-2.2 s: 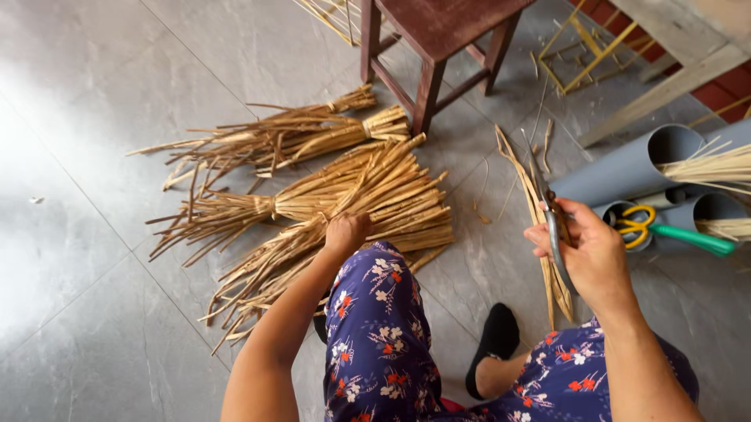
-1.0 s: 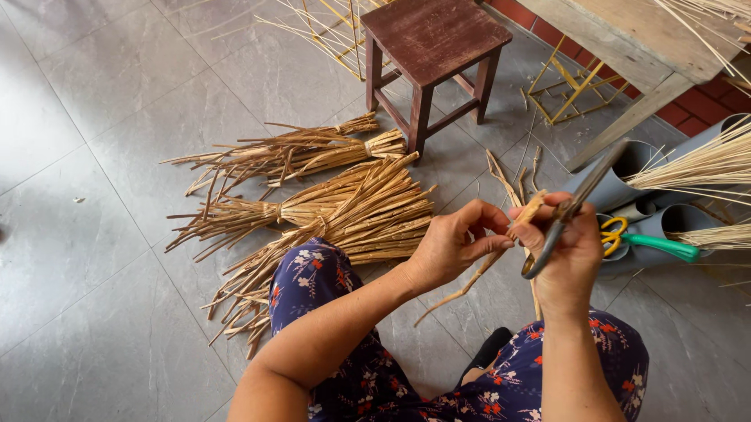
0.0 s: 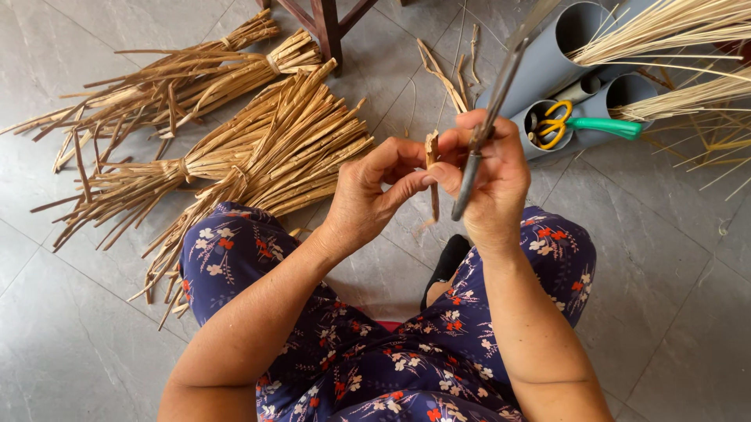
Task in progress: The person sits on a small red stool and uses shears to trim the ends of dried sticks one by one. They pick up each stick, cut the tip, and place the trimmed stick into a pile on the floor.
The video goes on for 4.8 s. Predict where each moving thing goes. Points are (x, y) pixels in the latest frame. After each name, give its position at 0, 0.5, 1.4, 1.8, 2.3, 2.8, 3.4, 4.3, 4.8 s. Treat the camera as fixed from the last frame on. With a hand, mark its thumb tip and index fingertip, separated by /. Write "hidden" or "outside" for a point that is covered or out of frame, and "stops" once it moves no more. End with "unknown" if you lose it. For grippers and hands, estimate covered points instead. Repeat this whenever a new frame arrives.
large metal shears: (481, 137) (440, 161) (430, 177) (427, 177) (428, 174) (425, 175) (474, 143) (451, 176) (499, 158)
dried tan stick: (433, 178) (406, 166) (401, 184) (395, 183) (397, 184) (384, 184) (405, 166) (412, 171) (430, 125)
left hand: (432, 177)/(429, 157) (404, 164)/(402, 143) (403, 172)/(406, 162) (400, 165)/(400, 165) (407, 170)/(406, 168) (401, 170)/(398, 167) (435, 240)/(450, 227) (412, 248)/(422, 231) (316, 171)/(323, 168)
right hand: (430, 167)/(466, 124) (409, 217)/(443, 144) (399, 224)/(430, 168) (400, 213)/(425, 162) (399, 213)/(426, 160) (402, 212)/(422, 168) (454, 182)/(452, 161) (444, 188)/(449, 167) (478, 176)/(495, 158)

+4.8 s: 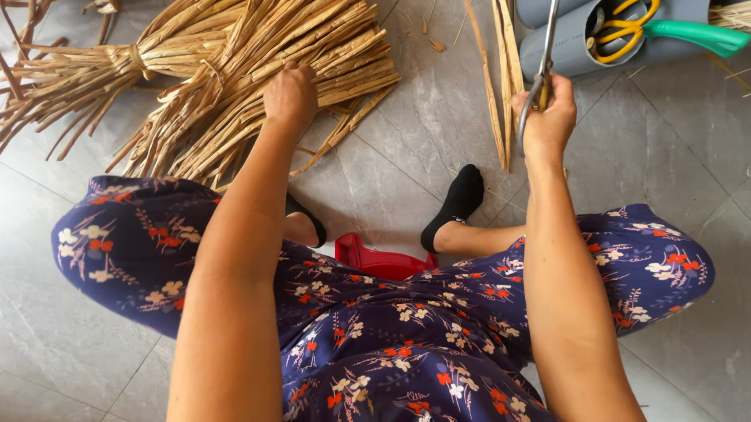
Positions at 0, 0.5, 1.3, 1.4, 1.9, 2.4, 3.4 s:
large metal shears: (544, 70) (563, 57) (573, 72) (584, 75) (493, 98) (484, 104) (485, 112)
dried tan stick: hidden (340, 57) (467, 164) (479, 158) (458, 141) (452, 143) (464, 161)
left hand: (307, 73)/(316, 69) (337, 51)/(331, 57) (486, 123)/(479, 96) (477, 123)/(480, 76) (459, 121)/(459, 50) (454, 128)/(452, 51) (463, 127)/(464, 55)
right hand: (513, 93)/(539, 70) (518, 95)/(546, 61) (498, 111)/(545, 49) (505, 129)/(559, 54) (436, 165)/(491, 76) (431, 160)/(483, 82) (433, 159)/(474, 89)

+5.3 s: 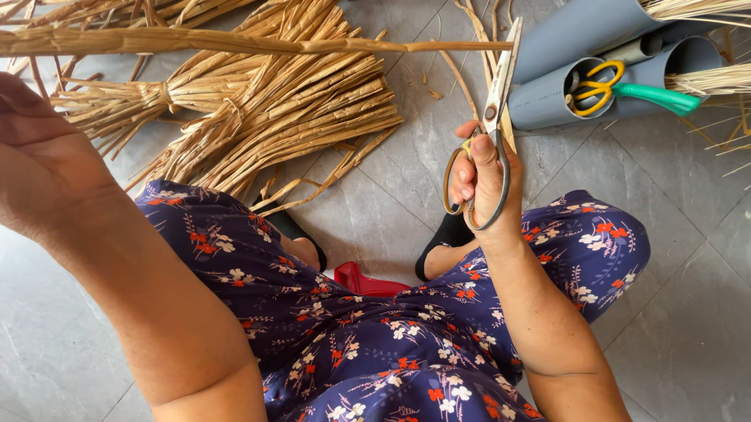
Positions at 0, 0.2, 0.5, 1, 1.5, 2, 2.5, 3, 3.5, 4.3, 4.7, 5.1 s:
large metal shears: (492, 114) (527, 106) (737, 112) outside (737, 169) (657, 124) (595, 100) (560, 106) (625, 111) (538, 134) (546, 141) (517, 143)
dried tan stick: hidden (174, 44) (442, 78) (525, 122) (516, 118) (516, 118) hidden hidden hidden hidden hidden hidden
dried tan stick: hidden hidden hidden hidden hidden hidden (379, 62) (356, 101) (459, 174) (493, 150) (475, 168) (477, 179)
right hand: (484, 136)/(463, 133) (522, 128)/(502, 115) (712, 159)/(659, 131) (750, 219)/(700, 183) (722, 211)/(664, 179) (641, 157)/(598, 140) (568, 128)/(548, 111) (517, 129)/(530, 102) (525, 137)/(578, 103) (481, 178)/(527, 114) (489, 181)/(527, 122) (463, 188)/(515, 114)

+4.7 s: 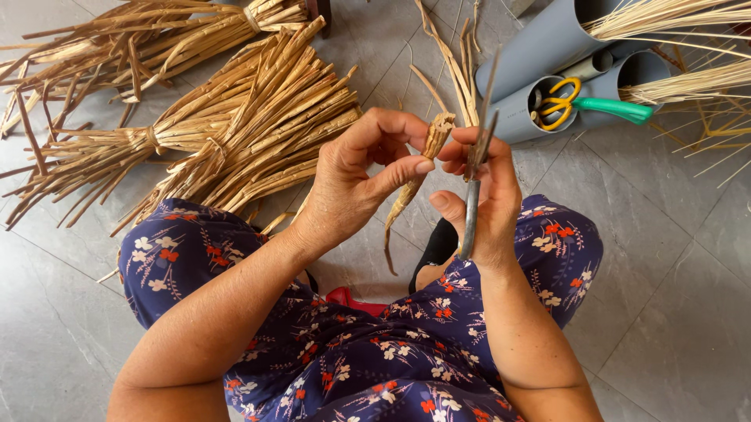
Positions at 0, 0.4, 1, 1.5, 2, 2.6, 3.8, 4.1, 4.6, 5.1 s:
large metal shears: (476, 158) (452, 161) (449, 167) (445, 167) (440, 167) (513, 111) (537, 131) (527, 158) (474, 151) (520, 136)
dried tan stick: (411, 188) (419, 201) (425, 199) (409, 207) (384, 216) (261, 211) (487, 139) (478, 180) (429, 116) (429, 116)
dried tan stick: hidden hidden hidden hidden hidden hidden (310, 180) (310, 171) (309, 171) (397, 201)
left hand: (426, 167)/(419, 140) (421, 163)/(418, 144) (423, 164)/(416, 156) (419, 161)/(414, 152) (411, 159)/(406, 151) (479, 206)/(473, 192) (349, 218)/(350, 208) (317, 175)/(319, 172) (319, 170)/(318, 155) (395, 206)/(408, 187)
right hand: (428, 198)/(460, 142) (408, 205)/(447, 135) (407, 202)/(444, 149) (408, 200)/(443, 151) (406, 198)/(432, 152) (491, 149)/(478, 131) (520, 155)/(540, 129) (511, 167)/(531, 152) (452, 172)/(469, 147) (461, 154)/(494, 130)

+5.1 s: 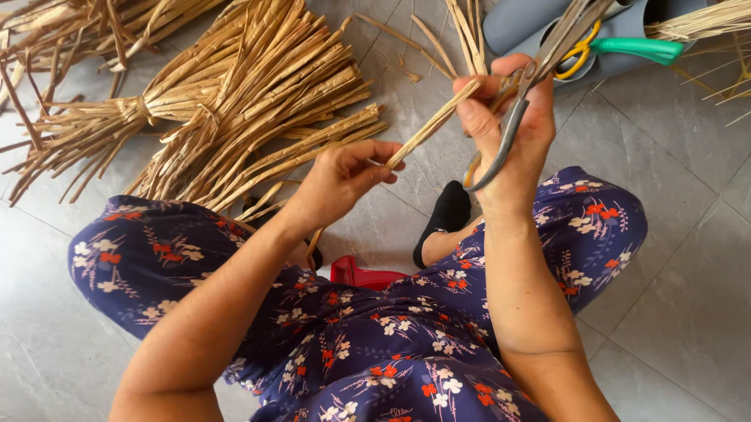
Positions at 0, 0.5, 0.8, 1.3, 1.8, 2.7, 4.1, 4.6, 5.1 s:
large metal shears: (528, 80) (505, 101) (506, 110) (504, 117) (490, 122) (479, 116) (409, 132) (402, 130) (459, 85)
dried tan stick: (393, 162) (417, 136) (417, 160) (415, 165) (423, 180) (412, 150) (395, 150) (390, 152) (413, 117)
left hand: (392, 170)/(406, 148) (420, 136)/(411, 128) (423, 144)/(418, 130) (414, 149)/(412, 133) (415, 152)/(417, 134) (404, 139)/(406, 123) (364, 108)/(371, 110) (359, 105)/(364, 105) (435, 203)/(438, 192)
right hand: (462, 105)/(498, 75) (437, 134)/(474, 93) (435, 142)/(472, 100) (431, 147)/(467, 108) (428, 142)/(465, 107) (420, 152)/(453, 105) (381, 171)/(411, 121) (381, 168)/(404, 122) (442, 125)/(436, 108)

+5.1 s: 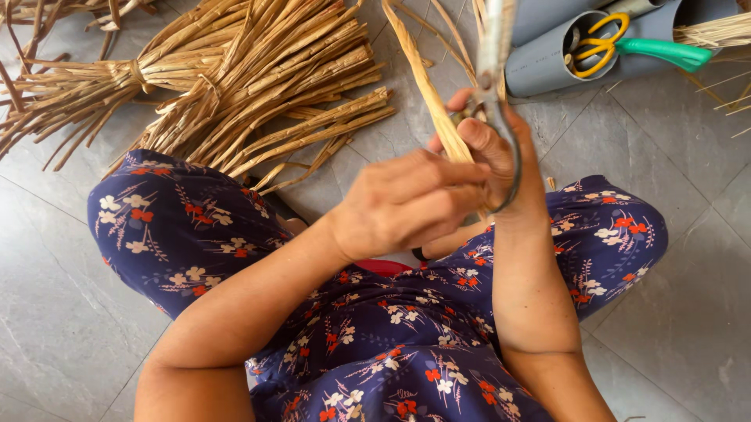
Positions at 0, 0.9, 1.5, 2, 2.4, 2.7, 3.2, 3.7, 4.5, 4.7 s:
large metal shears: (487, 82) (544, 107) (480, 107) (532, 103) (607, 97) (522, 99) (533, 106) (492, 123) (456, 121) (451, 123)
dried tan stick: (437, 111) (497, 105) hidden hidden hidden hidden hidden hidden hidden hidden
dried tan stick: hidden hidden (306, 113) (372, 104) (457, 146) (442, 154) (445, 156) (418, 166) (431, 147) (428, 151)
left hand: (459, 203)/(466, 195) (324, 96)/(320, 103) (311, 106)/(308, 104) (380, 101)/(377, 103) (434, 156)/(438, 140) (467, 135)/(453, 88) (436, 109)/(446, 80) (446, 118)/(428, 92) (418, 107)/(417, 77) (413, 106)/(413, 81)
right hand: (467, 122)/(459, 102) (518, 125)/(540, 110) (456, 122)/(478, 97) unknown

